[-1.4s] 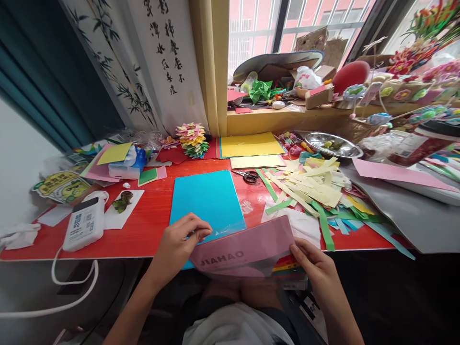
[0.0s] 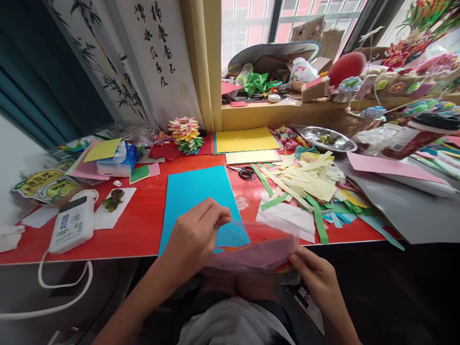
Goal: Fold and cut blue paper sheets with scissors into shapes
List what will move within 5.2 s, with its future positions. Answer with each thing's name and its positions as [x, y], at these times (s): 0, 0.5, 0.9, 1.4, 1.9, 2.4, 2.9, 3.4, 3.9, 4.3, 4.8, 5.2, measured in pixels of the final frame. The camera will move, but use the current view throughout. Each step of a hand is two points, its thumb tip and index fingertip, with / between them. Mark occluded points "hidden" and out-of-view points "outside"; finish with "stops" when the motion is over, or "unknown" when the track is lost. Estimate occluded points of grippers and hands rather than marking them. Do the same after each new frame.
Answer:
plastic pack of colored paper: [250, 259] [249, 249] [251, 246] [248, 246] [247, 246] [248, 247] [250, 249] stops
left hand: [225, 215]/[230, 223] [245, 267]/[254, 248] [237, 245]/[248, 231] [239, 241]/[246, 234] [244, 247]/[250, 239] [243, 251]/[251, 239] [246, 254]/[252, 244] [249, 257]/[253, 246] [251, 258]/[252, 249] [250, 260]/[253, 251] [250, 262]/[252, 252] [245, 254]/[250, 239]
right hand: [287, 256]/[276, 245] [291, 249]/[284, 239] [287, 239]/[285, 220] [265, 209]/[265, 213] [264, 203]/[265, 209] [266, 203]/[267, 211] [268, 206]/[268, 215] [268, 207]/[269, 215] [268, 209]/[270, 217] [269, 209]/[270, 217] [262, 217]/[262, 219] [260, 223]/[258, 230]

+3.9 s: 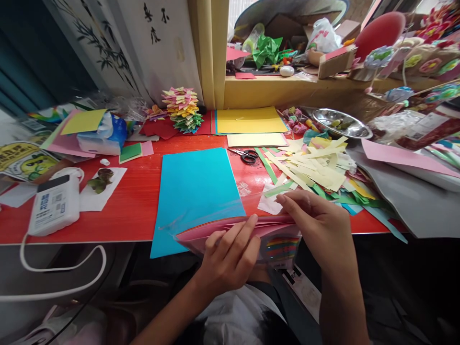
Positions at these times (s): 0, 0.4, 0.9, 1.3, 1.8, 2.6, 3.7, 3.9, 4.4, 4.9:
left hand: [254, 250]/[256, 241] [254, 252]/[256, 243] [253, 255]/[256, 244] [248, 246]/[255, 230] [248, 249]/[257, 230] [251, 253]/[260, 237] [251, 252]/[258, 237] [251, 255]/[259, 245] [254, 254]/[259, 232] [249, 252]/[259, 237]
right hand: [279, 198]/[279, 207] [279, 198]/[279, 206] [271, 207]/[269, 208] [268, 213]/[265, 221] [272, 218]/[269, 228] stops

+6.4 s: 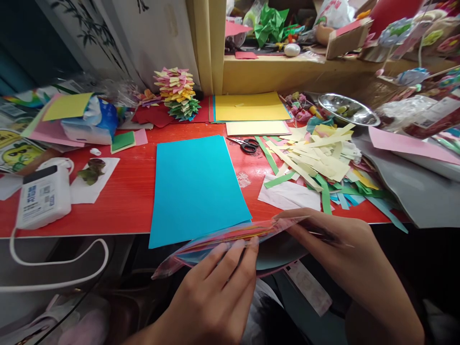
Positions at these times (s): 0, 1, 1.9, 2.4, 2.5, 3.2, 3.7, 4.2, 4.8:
plastic pack of colored paper: [257, 240] [263, 237] [273, 247] [264, 285] [261, 241] [267, 234] stops
pale blue paper sheet: [262, 252] [273, 245] [208, 202] [194, 192] [194, 191] [196, 168] stops
left hand: [249, 276]/[258, 262] [224, 252]/[243, 239] unknown
right hand: [284, 223]/[277, 230] [300, 262]/[269, 221] [323, 260]/[317, 259] [323, 256]/[315, 252] [316, 238]/[307, 226] [310, 211]/[307, 208] [298, 193]/[298, 205] stops

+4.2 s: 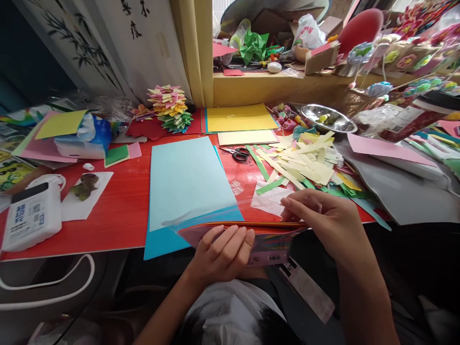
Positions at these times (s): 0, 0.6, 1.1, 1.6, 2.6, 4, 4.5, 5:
plastic pack of colored paper: [257, 243] [258, 243] [259, 241] [260, 242] [262, 242] [263, 241] [265, 240] [269, 242]
left hand: [242, 238]/[251, 237] [248, 250]/[255, 248] [247, 239]/[257, 218] [246, 240]/[256, 226] [249, 249]/[260, 233] [255, 252]/[264, 243] [256, 257]/[264, 249] [259, 259]/[271, 253]

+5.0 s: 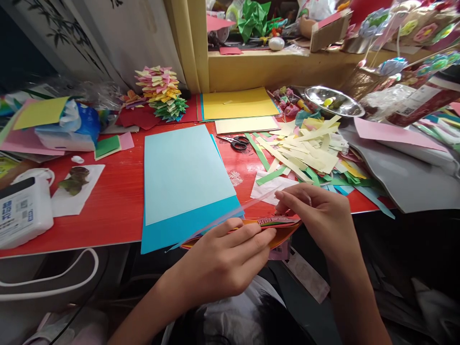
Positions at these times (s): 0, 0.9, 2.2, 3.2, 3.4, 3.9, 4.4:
plastic pack of colored paper: [270, 235] [273, 236] [268, 238] [267, 241] [267, 243] [261, 243] [259, 244]
left hand: [260, 253]/[272, 246] [256, 247]/[268, 241] [249, 237]/[264, 230] [241, 257]/[259, 247] [236, 252]/[255, 247] [233, 246]/[250, 239] [237, 240]/[248, 234]
right hand: [277, 193]/[280, 207] [277, 196]/[281, 211] [275, 197]/[278, 211] [269, 195]/[272, 208] [268, 195]/[270, 208] [263, 201]/[266, 212] [263, 211]/[255, 208]

